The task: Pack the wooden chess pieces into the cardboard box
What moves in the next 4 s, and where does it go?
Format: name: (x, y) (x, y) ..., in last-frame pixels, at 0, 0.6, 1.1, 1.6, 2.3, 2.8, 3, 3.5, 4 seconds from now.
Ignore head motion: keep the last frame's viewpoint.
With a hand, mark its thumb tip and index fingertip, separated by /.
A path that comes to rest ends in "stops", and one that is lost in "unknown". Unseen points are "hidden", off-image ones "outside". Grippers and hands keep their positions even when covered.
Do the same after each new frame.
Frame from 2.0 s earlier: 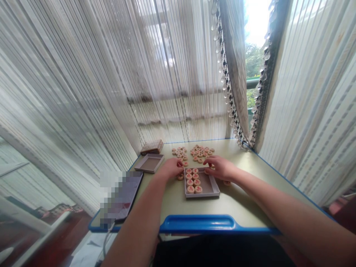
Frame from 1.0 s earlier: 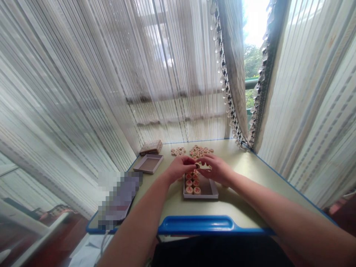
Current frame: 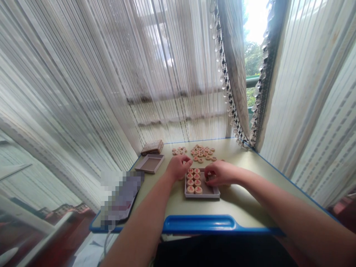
left hand: (191, 161)/(191, 163) (195, 165)/(194, 168) (195, 165)/(193, 169) (195, 165)/(193, 169) (194, 165)/(191, 169) (192, 163)/(189, 170) (192, 163)/(189, 170) (187, 161)/(188, 156) (177, 155)/(179, 151)
right hand: (210, 182)/(209, 179) (211, 182)/(210, 180) (212, 180)/(208, 179) (213, 180)/(208, 179) (212, 180)/(207, 178) (212, 180)/(208, 179) (211, 179)/(208, 177) (212, 159)/(207, 158) (210, 161)/(205, 160)

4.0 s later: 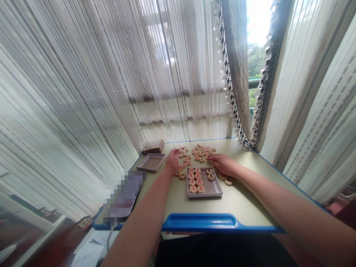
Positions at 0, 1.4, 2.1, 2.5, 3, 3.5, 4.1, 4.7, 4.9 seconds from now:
round wooden chess piece: hidden hidden hidden hidden hidden hidden (181, 151) (205, 154) (206, 153)
left hand: (178, 154)/(180, 150) (177, 152)/(177, 151) (178, 151)/(178, 147) (184, 153)/(186, 152) (184, 151)/(185, 146) (184, 149)/(184, 148) (181, 156)/(182, 152) (206, 154)/(209, 150) (207, 157)/(211, 151)
right hand: (210, 160)/(206, 159) (212, 152)/(211, 156) (212, 154)/(210, 156) (212, 154)/(210, 156) (211, 155)/(209, 157) (212, 154)/(211, 156) (210, 156)/(209, 158) stops

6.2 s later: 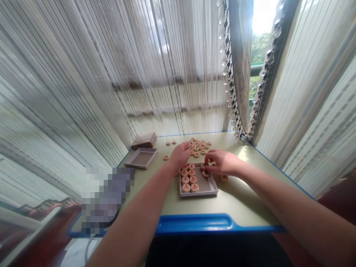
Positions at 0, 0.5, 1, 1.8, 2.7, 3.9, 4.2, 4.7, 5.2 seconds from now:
round wooden chess piece: hidden hidden hidden hidden (221, 167) (219, 159) (210, 168) (206, 172) (207, 170)
left hand: (188, 152)/(191, 142) (190, 153)/(193, 142) (190, 152)/(193, 144) (193, 149)/(195, 145) (195, 152)/(197, 150) (193, 150)/(192, 155) (196, 152)/(192, 157) (197, 153)/(193, 158) (194, 154)/(196, 156)
right hand: (206, 168)/(207, 165) (206, 169)/(204, 166) (215, 146)/(216, 149) (220, 153)/(222, 155) (226, 172)/(222, 168) (220, 166)/(217, 161) (209, 175)/(211, 168) (207, 177)/(207, 170) (208, 177)/(204, 171)

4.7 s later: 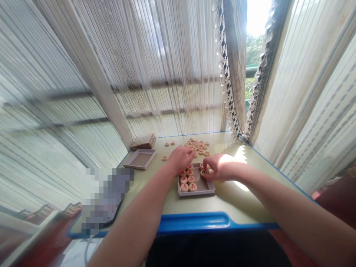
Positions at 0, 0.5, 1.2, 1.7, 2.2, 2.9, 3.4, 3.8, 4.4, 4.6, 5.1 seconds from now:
right hand: (205, 177)/(206, 170) (206, 176)/(202, 171) (205, 176)/(202, 170) (205, 176)/(202, 172) (206, 178)/(209, 180) (206, 174)/(205, 171) (206, 173)/(205, 167) (205, 174)/(206, 170) (209, 163)/(209, 166) (212, 156)/(207, 156) (213, 153)/(207, 152)

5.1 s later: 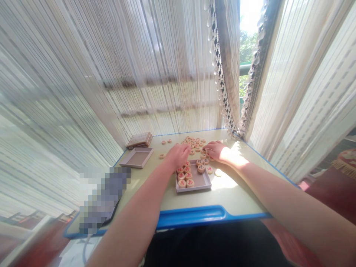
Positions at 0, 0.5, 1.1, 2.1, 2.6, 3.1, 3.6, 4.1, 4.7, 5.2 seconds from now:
round wooden chess piece: hidden hidden hidden (172, 148) (193, 151) (193, 151) (191, 151) (204, 179) (202, 177) (200, 180)
left hand: (190, 147)/(189, 156) (180, 143)/(182, 145) (167, 147)/(167, 146) (174, 152)/(174, 149) (194, 155)/(191, 151) (193, 155)/(195, 152) (196, 158)/(194, 151) (179, 159)/(181, 159) (175, 161)/(177, 167) (175, 162)/(178, 166)
right hand: (209, 150)/(203, 149) (204, 148)/(201, 145) (202, 150)/(200, 147) (203, 148)/(200, 148) (195, 156)/(192, 151) (196, 154)/(192, 151) (194, 153)/(191, 148) (208, 184)/(201, 181) (205, 180)/(201, 178) (202, 190)/(200, 186)

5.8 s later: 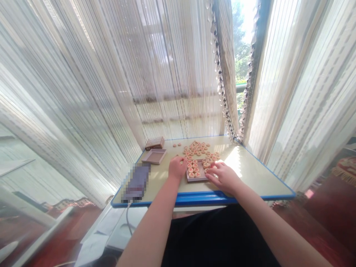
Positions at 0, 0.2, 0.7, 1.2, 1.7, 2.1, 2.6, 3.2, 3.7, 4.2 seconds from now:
right hand: (208, 175)/(207, 174) (208, 174)/(207, 173) (221, 165)/(220, 159) unknown

